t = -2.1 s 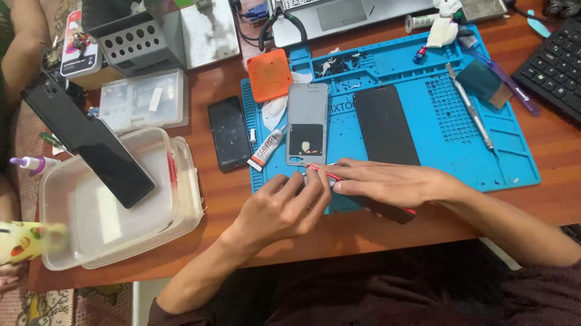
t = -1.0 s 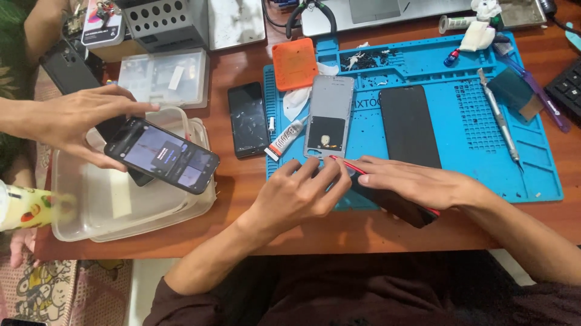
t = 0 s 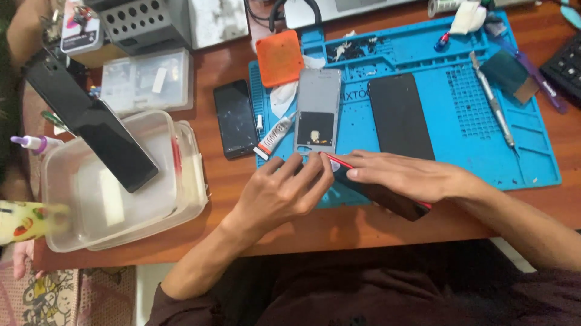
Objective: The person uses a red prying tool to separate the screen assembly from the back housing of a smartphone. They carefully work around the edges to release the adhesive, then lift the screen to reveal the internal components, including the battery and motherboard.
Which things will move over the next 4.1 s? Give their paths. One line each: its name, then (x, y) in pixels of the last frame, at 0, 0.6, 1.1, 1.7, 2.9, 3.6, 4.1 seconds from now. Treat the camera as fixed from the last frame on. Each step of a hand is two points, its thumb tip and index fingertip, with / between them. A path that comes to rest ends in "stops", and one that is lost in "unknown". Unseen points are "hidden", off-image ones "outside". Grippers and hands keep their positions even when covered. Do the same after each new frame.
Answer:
left hand: (321, 165)/(324, 162) (315, 164)/(317, 164) (318, 165)/(316, 165) (336, 189)/(336, 178) (326, 181)/(329, 173) (319, 171)/(322, 167) (328, 183)/(333, 174)
right hand: (347, 173)/(327, 168) (352, 177)/(328, 175) (357, 179)/(327, 178) (353, 183)/(336, 173) (352, 184)/(331, 174) (349, 182)/(327, 172) (352, 187)/(328, 176)

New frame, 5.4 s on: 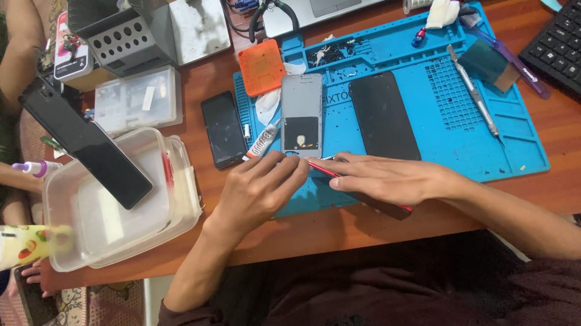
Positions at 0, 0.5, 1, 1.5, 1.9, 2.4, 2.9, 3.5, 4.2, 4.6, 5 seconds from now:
left hand: (299, 162)/(302, 167) (280, 157)/(303, 164) (290, 155)/(302, 165) (295, 159)/(305, 164) (291, 158)/(302, 164) (284, 151)/(292, 153) (289, 160)/(298, 168) (290, 158)/(298, 170) (294, 167)/(300, 161) (301, 166)/(303, 157) (303, 167)/(305, 157)
right hand: (334, 181)/(314, 173) (333, 180)/(311, 173) (332, 182)/(310, 176) (334, 182)/(312, 178) (333, 183)/(314, 181) (330, 185)/(313, 185) (329, 184)/(314, 187) (332, 181)/(321, 184) (340, 183)/(331, 184) (337, 186)/(319, 175) (337, 194)/(321, 171)

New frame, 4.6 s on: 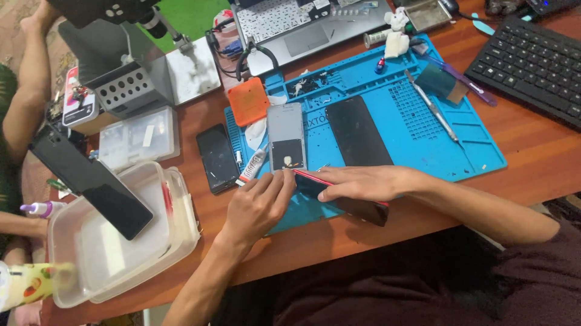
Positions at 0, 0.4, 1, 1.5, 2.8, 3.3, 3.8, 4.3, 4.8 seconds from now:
left hand: (288, 182)/(289, 174) (289, 183)/(291, 174) (276, 182)/(285, 173) (290, 178)/(291, 166) (293, 179)/(292, 166) (294, 174)/(294, 165) (292, 174)/(293, 167) (293, 179)/(296, 169) (287, 177)/(292, 168)
right hand: (319, 195)/(304, 189) (319, 202)/(307, 186) (317, 192)/(310, 180) (315, 188)/(309, 182) (302, 189)/(302, 184) (298, 187)/(299, 182) (307, 187)/(294, 184) (319, 193)/(314, 197) (319, 190)/(313, 187)

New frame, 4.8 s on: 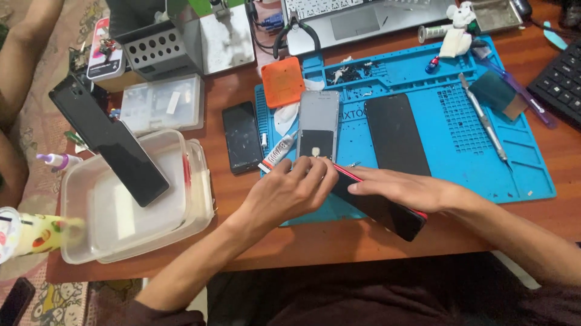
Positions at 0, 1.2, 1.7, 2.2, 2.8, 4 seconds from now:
left hand: (316, 169)/(323, 160) (320, 171)/(321, 171) (326, 182)/(325, 167) (305, 176)/(318, 171) (318, 176)/(327, 171) (362, 211)/(363, 192)
right hand: (350, 188)/(338, 182) (344, 201)/(327, 183) (353, 203)/(331, 187) (344, 198)/(325, 179) (351, 199)/(325, 181) (352, 210)/(319, 172)

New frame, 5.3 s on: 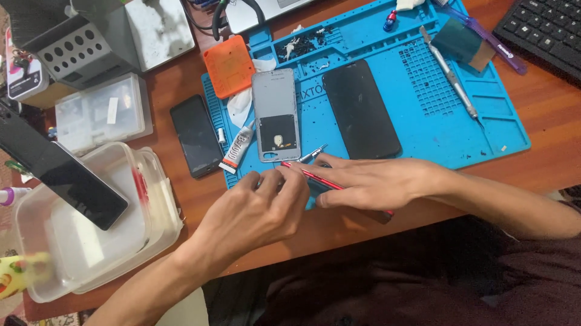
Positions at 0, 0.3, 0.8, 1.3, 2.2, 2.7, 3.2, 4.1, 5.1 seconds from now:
red smartphone with black screen: (340, 191) (342, 190) (344, 191) (339, 190) (346, 193) (342, 187) (315, 168) (312, 156) (315, 165)
left hand: (287, 181)/(287, 174) (285, 168)/(282, 167) (296, 181)/(297, 168) (296, 186)/(297, 171) (281, 172)/(285, 170) (250, 149)/(259, 150) (266, 156)/(255, 139) (317, 216)/(304, 141) (316, 217)/(306, 145)
right hand: (318, 203)/(290, 164) (319, 197)/(299, 159) (319, 196)/(298, 170) (323, 204)/(309, 202) (318, 197)/(299, 179) (316, 173)/(308, 161) (303, 172)/(283, 112) (304, 193)/(313, 85) (324, 183)/(302, 101)

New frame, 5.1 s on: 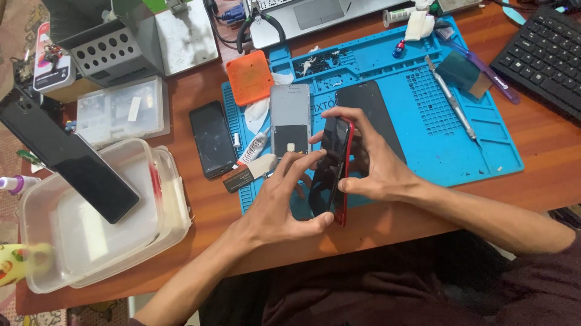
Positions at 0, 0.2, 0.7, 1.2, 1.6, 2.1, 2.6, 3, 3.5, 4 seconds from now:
red smartphone with black screen: (332, 170) (333, 171) (340, 168) (340, 172) (346, 176) (357, 188) (358, 191) (357, 192) (362, 189) (359, 186)
thin flat metal pry tool with dark end: (251, 172) (251, 172) (263, 167) (269, 165) (268, 164) (280, 170) (303, 179) (304, 181) (313, 174) hidden
left hand: (329, 220)/(324, 151) (331, 222)/(325, 152) (276, 162)/(271, 147) (261, 164)/(263, 141) (265, 170)/(262, 157) (265, 159)/(272, 161) (284, 189)/(299, 179) (293, 189)/(303, 180) (295, 185)/(305, 173) (289, 172)/(300, 161)
right hand: (340, 187)/(324, 111) (342, 189)/(323, 115) (349, 184)/(316, 101) (342, 187)/(314, 104) (352, 196)/(312, 112) (351, 194)/(305, 146) (344, 194)/(307, 165) (344, 195)/(309, 167) (343, 187)/(315, 176) (338, 178)/(313, 162)

